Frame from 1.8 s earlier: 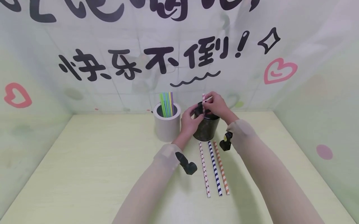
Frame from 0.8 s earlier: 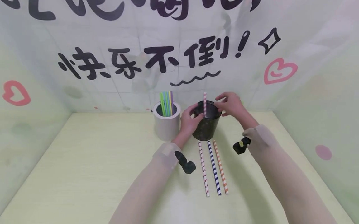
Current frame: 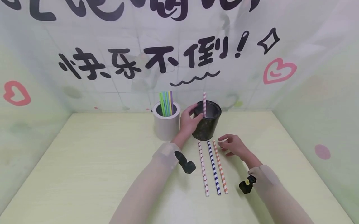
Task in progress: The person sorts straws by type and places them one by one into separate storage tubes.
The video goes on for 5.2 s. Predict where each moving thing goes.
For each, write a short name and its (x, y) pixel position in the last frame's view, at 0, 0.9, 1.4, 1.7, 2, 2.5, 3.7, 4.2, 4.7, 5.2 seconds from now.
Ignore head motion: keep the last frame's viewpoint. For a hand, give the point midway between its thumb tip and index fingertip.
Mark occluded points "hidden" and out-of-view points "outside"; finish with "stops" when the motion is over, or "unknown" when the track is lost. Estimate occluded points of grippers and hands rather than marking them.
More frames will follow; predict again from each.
orange striped paper straw: (220, 167) (221, 167) (221, 167) (221, 166) (223, 165) (229, 148) (219, 85) (216, 103) (212, 106) (209, 106)
right hand: (213, 141) (210, 146) (210, 147) (211, 148) (212, 146) (222, 126) (216, 65) (213, 89) (207, 99) (204, 102)

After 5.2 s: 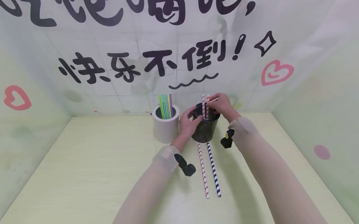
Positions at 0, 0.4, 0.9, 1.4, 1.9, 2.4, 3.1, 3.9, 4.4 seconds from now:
navy striped paper straw: (214, 169) (214, 169) (214, 169) (214, 169) (214, 169) (214, 169) (215, 170) (222, 144) (225, 111)
right hand: (203, 103) (202, 103) (209, 108) (214, 128) (208, 148) (205, 149) (204, 150) (220, 123) (224, 90)

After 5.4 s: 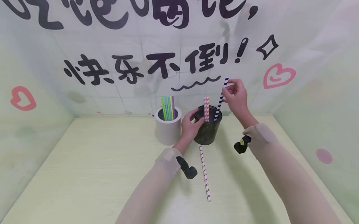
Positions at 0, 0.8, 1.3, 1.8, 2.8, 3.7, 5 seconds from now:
navy striped paper straw: (220, 103) (213, 109) stops
white straw with red spots: (205, 173) (205, 173) (205, 173) (205, 173) (205, 173) (205, 172) (214, 167)
right hand: (220, 84) (209, 101) (207, 103) (213, 101) (202, 150) (197, 153) (203, 147)

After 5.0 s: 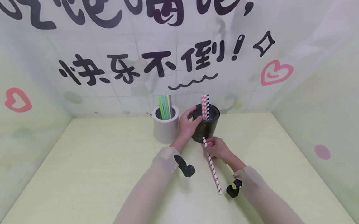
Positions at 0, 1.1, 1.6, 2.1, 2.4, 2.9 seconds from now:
white straw with red spots: (212, 166) (225, 121) (224, 91) (218, 92) (216, 103) (214, 107)
right hand: (201, 146) (222, 102) (221, 72) (215, 74) (211, 89) (210, 101)

